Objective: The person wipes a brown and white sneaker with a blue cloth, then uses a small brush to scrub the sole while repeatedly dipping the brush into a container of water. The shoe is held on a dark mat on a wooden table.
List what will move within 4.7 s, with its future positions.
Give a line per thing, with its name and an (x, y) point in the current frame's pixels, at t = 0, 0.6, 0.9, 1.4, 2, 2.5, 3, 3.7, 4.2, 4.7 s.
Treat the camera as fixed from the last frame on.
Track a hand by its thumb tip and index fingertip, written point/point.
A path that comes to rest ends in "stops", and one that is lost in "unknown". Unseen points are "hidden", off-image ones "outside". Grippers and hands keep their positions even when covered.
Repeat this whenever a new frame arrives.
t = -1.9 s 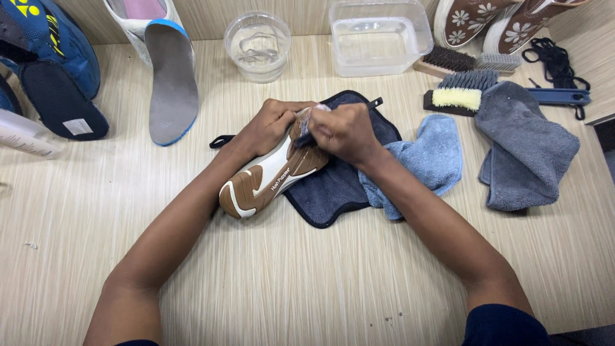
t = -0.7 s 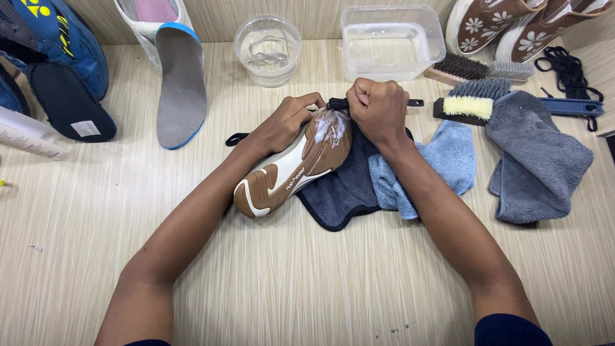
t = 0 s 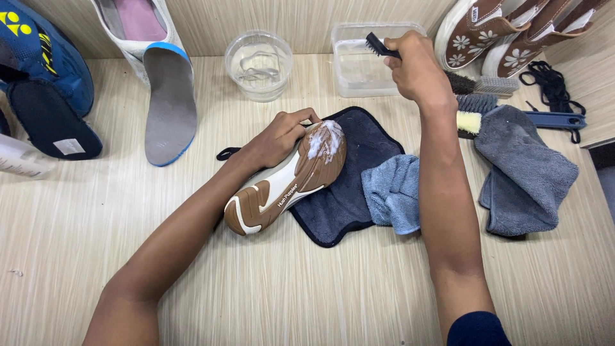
small black brush: (402, 54) (393, 49) (372, 118) (371, 125) (377, 120) (366, 120) (380, 122) (377, 121) (370, 115) (359, 120)
right hand: (391, 56)/(386, 42) (376, 43)/(378, 46) (349, 102)/(357, 123) (347, 106)/(362, 129) (345, 114)/(354, 126) (346, 105)/(355, 107) (359, 104)/(363, 112) (364, 108)/(370, 116) (358, 102)/(361, 111) (344, 107)/(347, 121)

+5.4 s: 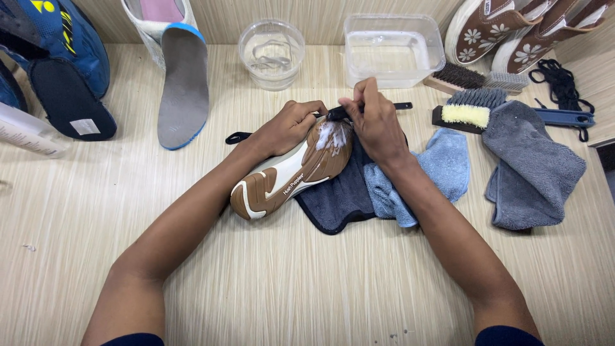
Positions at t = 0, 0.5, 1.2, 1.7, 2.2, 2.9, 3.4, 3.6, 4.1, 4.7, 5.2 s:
small black brush: (369, 110) (370, 108) (388, 101) (376, 107) (383, 102) (374, 104) (380, 102) (380, 101) (387, 110) (381, 109) (382, 110)
right hand: (341, 96)/(356, 101) (324, 126)/(339, 113) (336, 104)/(355, 104) (321, 125)/(346, 121) (335, 98)/(354, 119) (336, 92)/(355, 100) (348, 86)/(367, 89) (348, 85)/(368, 90) (349, 90)/(365, 99) (348, 92)/(362, 103) (351, 92)/(363, 104)

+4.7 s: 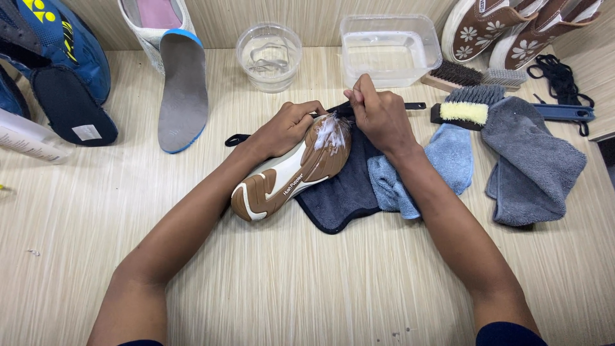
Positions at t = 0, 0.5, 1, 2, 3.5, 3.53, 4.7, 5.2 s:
small black brush: (380, 109) (380, 109) (375, 113) (374, 117) (378, 115) (384, 115) (425, 41) (401, 49)
right hand: (347, 92)/(360, 102) (349, 92)/(361, 104) (343, 95)/(357, 107) (342, 100)/(356, 112) (346, 95)/(360, 108) (348, 94)/(361, 107) (430, 42)/(406, 26) (397, 48)/(381, 41)

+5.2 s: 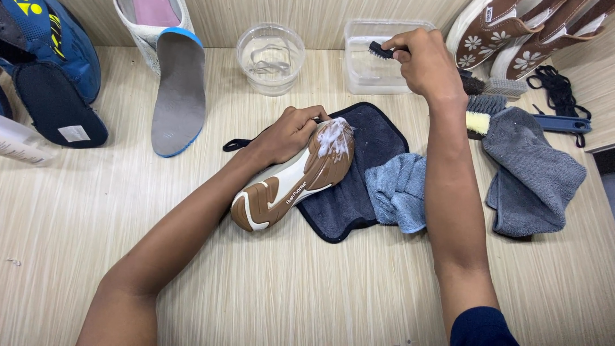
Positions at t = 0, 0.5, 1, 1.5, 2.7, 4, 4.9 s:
small black brush: (404, 56) (377, 111) (382, 109) (384, 114) (388, 115) (372, 124) (389, 117)
right hand: (400, 54)/(383, 47) (338, 112)/(346, 116) (359, 102)/(358, 97) (365, 97)/(364, 95) (366, 106)/(365, 101) (351, 112)/(351, 113) (370, 100)/(367, 102)

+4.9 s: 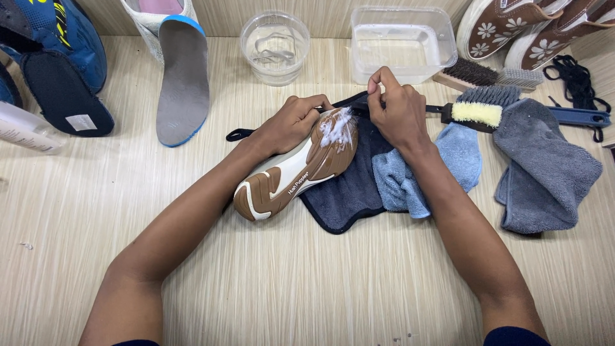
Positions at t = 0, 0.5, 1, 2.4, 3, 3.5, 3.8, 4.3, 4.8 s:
small black brush: (396, 109) (389, 106) (386, 105) (377, 113) (377, 114) (375, 112) (368, 117) (381, 105) (384, 106)
right hand: (377, 91)/(373, 92) (369, 89)/(366, 89) (366, 88)/(365, 88) (356, 98)/(352, 103) (357, 100)/(354, 101) (350, 96)/(350, 97) (340, 106)/(342, 109) (357, 90)/(355, 88) (362, 90)/(361, 91)

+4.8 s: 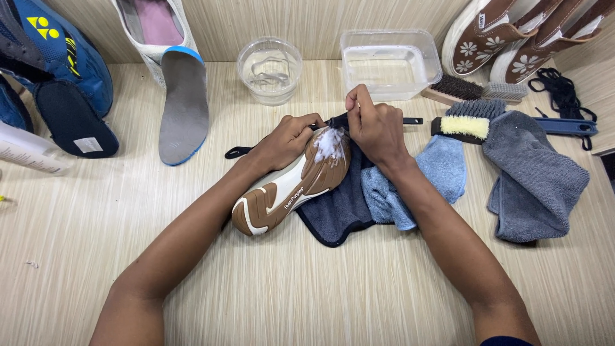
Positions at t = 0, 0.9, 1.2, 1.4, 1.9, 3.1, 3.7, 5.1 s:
small black brush: (375, 121) (370, 125) (372, 123) (375, 122) (364, 130) (380, 130) (372, 138) (366, 132)
left hand: (311, 130)/(324, 134) (308, 130)/(322, 134) (309, 128)/(322, 134) (310, 128)/(322, 134) (310, 128)/(324, 132) (321, 125)/(324, 129) (316, 109)/(305, 140) (309, 116)/(317, 133)
right hand: (353, 107)/(352, 108) (344, 112)/(345, 118) (348, 109)/(347, 116) (354, 107)/(352, 108) (345, 117)/(344, 123) (358, 114)/(355, 116) (348, 129)/(353, 130) (348, 116)/(352, 121)

